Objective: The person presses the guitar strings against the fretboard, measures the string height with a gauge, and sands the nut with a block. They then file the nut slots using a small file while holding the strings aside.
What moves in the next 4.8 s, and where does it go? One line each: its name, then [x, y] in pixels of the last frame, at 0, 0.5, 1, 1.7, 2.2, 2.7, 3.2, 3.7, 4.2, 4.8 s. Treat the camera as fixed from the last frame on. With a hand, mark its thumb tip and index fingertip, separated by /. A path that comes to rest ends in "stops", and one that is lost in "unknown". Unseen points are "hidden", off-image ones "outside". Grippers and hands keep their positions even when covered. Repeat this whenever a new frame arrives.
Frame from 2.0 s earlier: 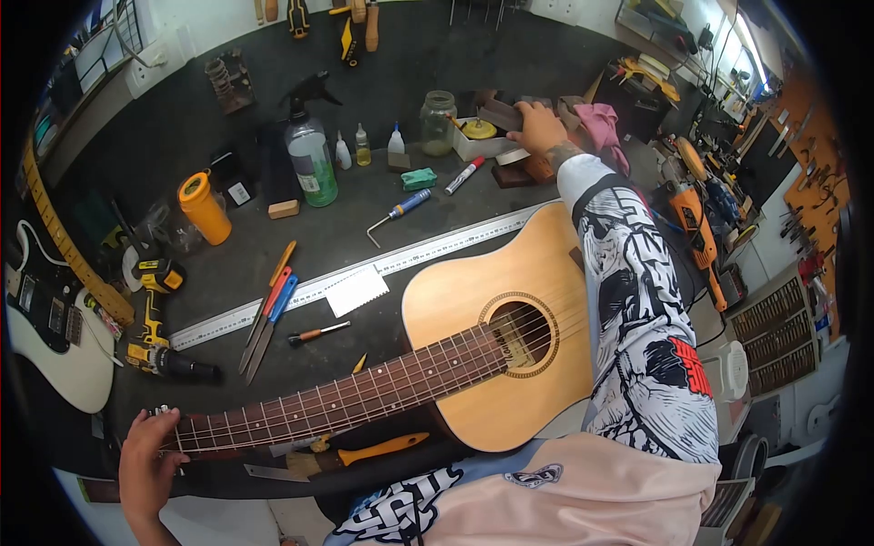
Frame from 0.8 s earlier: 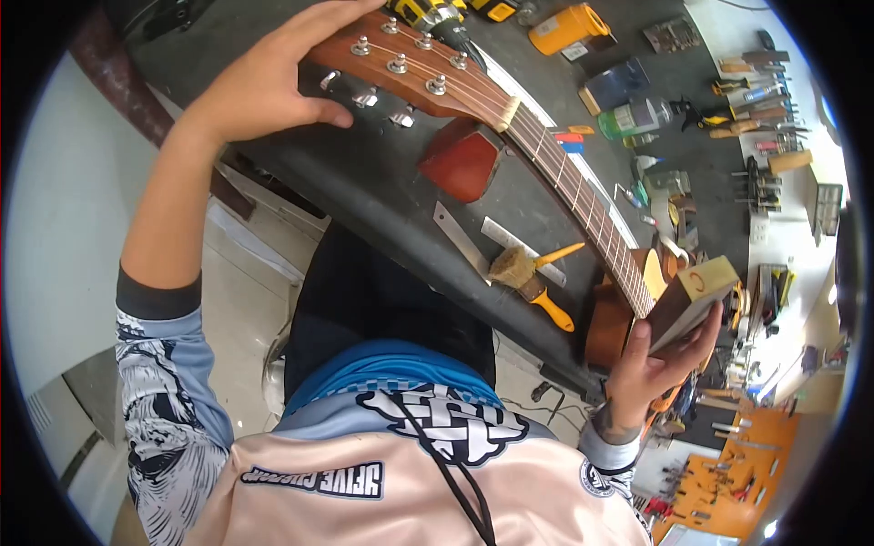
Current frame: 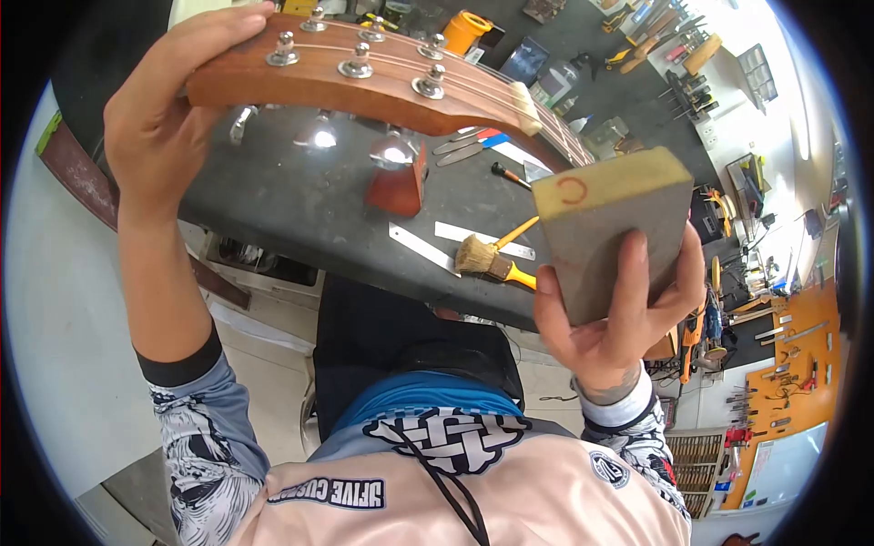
acoustic guitar: [526, 116] [609, 124] [729, 128] [737, 126] [720, 137] [701, 127] [706, 123] [718, 120] [716, 131] [712, 140]
dark sanding block: [615, 232] [741, 248] [770, 293] [708, 305] [695, 299] [724, 255] [725, 256] [713, 268] [737, 408] [739, 337]
left hand: [232, 68]/[252, 20] [275, 12]/outside unknown
right hand: [551, 275]/[617, 223] [669, 265]/[758, 253] [721, 309]/[795, 296] [625, 277]/[721, 269] [615, 263]/[702, 261] [660, 241]/[748, 238] [663, 239]/[752, 243] [662, 256]/[750, 252] [715, 377]/[762, 414] [659, 346]/[766, 408]

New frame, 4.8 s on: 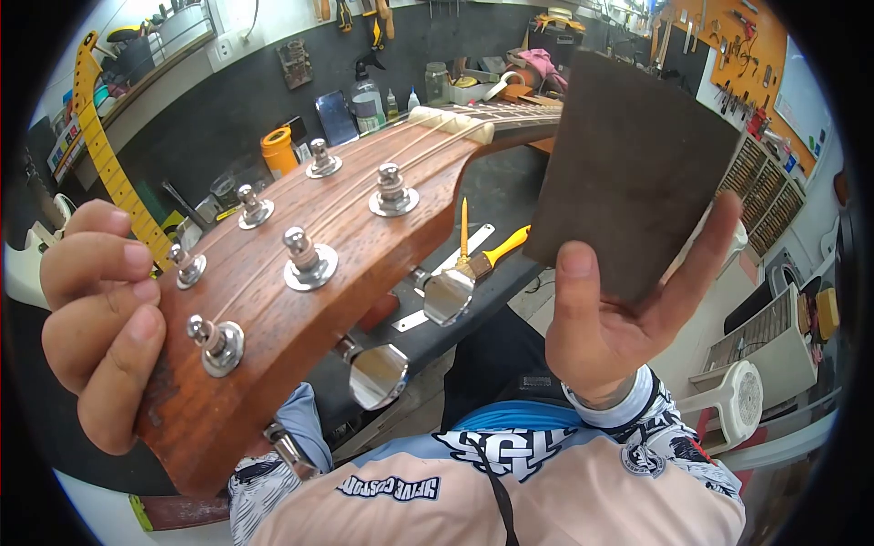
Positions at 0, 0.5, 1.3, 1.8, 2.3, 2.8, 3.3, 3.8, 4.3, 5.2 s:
acoustic guitar: [437, 139] [415, 150] [397, 153] [401, 152] [403, 158] [400, 157] [410, 153] [404, 152] [428, 108] [412, 214]
dark sanding block: [631, 177] [587, 175] [583, 146] [583, 151] [584, 193] [581, 152] [597, 191] [584, 145] [674, 183] [647, 204]
left hand: [214, 348]/[142, 328] [222, 341]/[148, 329] [219, 339]/[148, 326] [230, 326]/[136, 322] [230, 339]/[146, 332] [226, 339]/[148, 330] [222, 343]/[148, 325] [212, 339]/[146, 322] [191, 288]/[131, 273] [256, 361]/[241, 346]
right hand: [574, 261]/[718, 181] [541, 228]/[685, 162] [541, 199]/[681, 126] [542, 205]/[685, 130] [543, 230]/[682, 157] [544, 194]/[685, 118] [560, 244]/[694, 172] [562, 179]/[689, 111] [669, 191]/[712, 168] [648, 216]/[663, 192]

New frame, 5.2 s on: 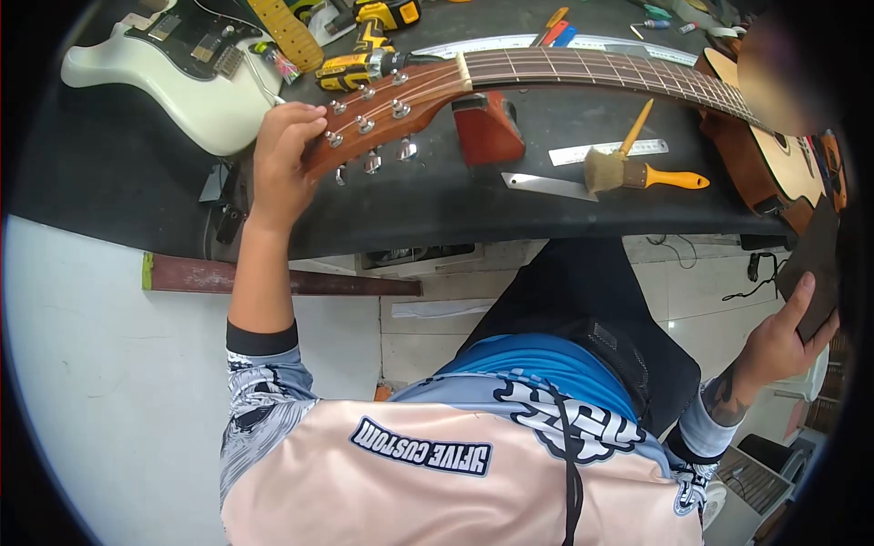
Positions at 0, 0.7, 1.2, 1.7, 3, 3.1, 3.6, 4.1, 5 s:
acoustic guitar: [594, 71] [559, 70] [555, 68] stops
dark sanding block: [813, 270] [806, 308] [808, 319] [803, 324] [794, 328] [793, 325] [803, 322] hidden [759, 40]
left hand: [336, 145]/[323, 121] [329, 161]/[330, 120] [469, 105]/[455, 49] [468, 74]/[456, 37] [436, 176]/[445, 118] [437, 171]/[448, 114] [445, 160]/[447, 94] [479, 223]/[468, 188] [451, 192]/[420, 165]
right hand: [806, 283]/[830, 277] [798, 306]/[814, 305] [800, 329]/[816, 318] [796, 348]/[803, 315] [790, 346]/[797, 314] [789, 346]/[796, 313] [798, 350]/[805, 313] unknown

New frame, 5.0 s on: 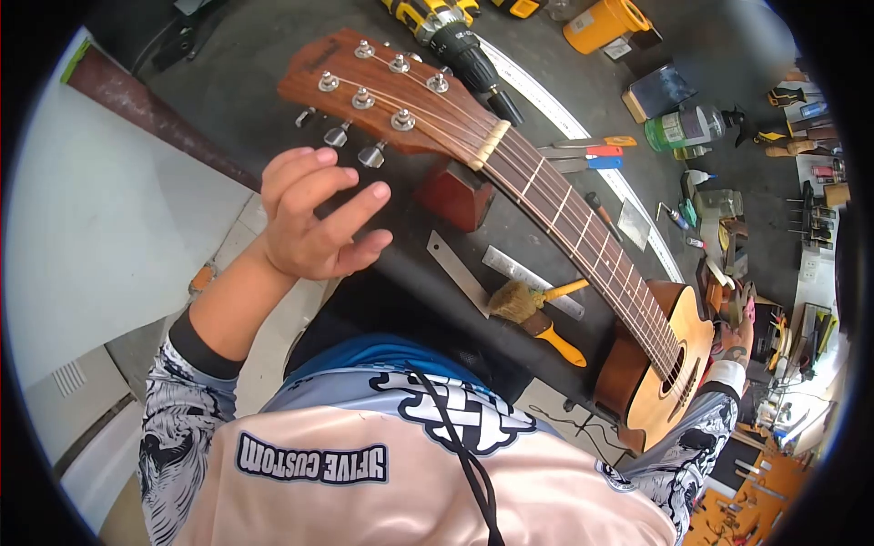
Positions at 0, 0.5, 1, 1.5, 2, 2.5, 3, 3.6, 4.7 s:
blue-handled nut file: [587, 164] [587, 164] [587, 164] [587, 164] [587, 164] [587, 164] [578, 162] [628, 147] [618, 237]
left hand: [385, 235]/[379, 192] [467, 216]/[478, 134] [457, 216]/[473, 130] [465, 226]/[457, 148] [436, 194]/[407, 125] [427, 181]/[399, 114] [415, 174]/[382, 109] [422, 179]/[396, 121] [482, 142]/[502, 126]
right hand: [747, 309]/[743, 304] [759, 370]/[752, 369] [726, 450]/[728, 446] [725, 348]/[745, 331] [692, 248]/[696, 240] [644, 226]/[645, 204] [607, 174]/[600, 152] [647, 180]/[651, 163] [659, 246]/[615, 254]

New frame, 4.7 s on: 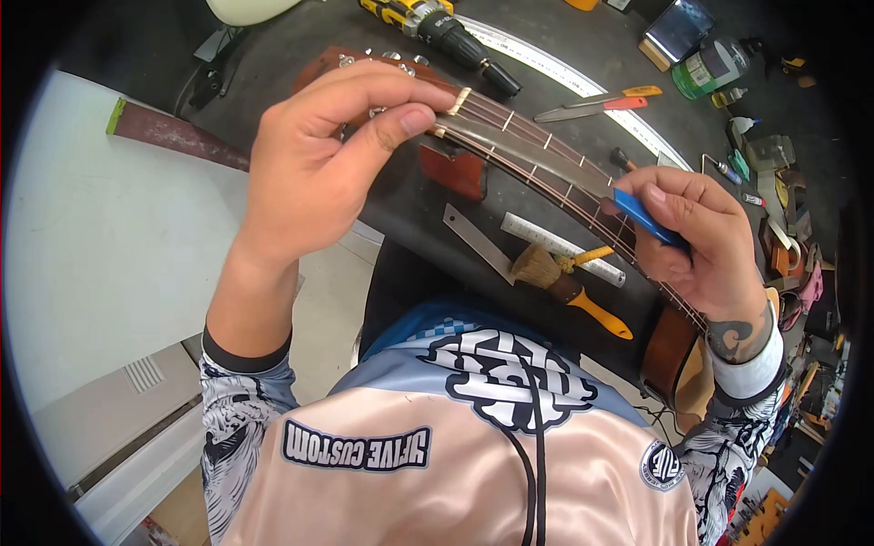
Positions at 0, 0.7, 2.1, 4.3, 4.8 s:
acoustic guitar: [574, 188] [574, 188] [574, 188] [543, 173] [547, 173]
blue-handled nut file: [567, 172] [563, 148] [512, 149] stops
left hand: [420, 119]/[438, 101] [405, 98]/[425, 82] [369, 87]/[378, 52] [264, 83]/[299, 81] [274, 81]/[297, 84]
right hand: [652, 182]/[608, 199] [643, 208]/[599, 159] [620, 211]/[593, 164] [615, 215]/[588, 172] [627, 211]/[598, 171]

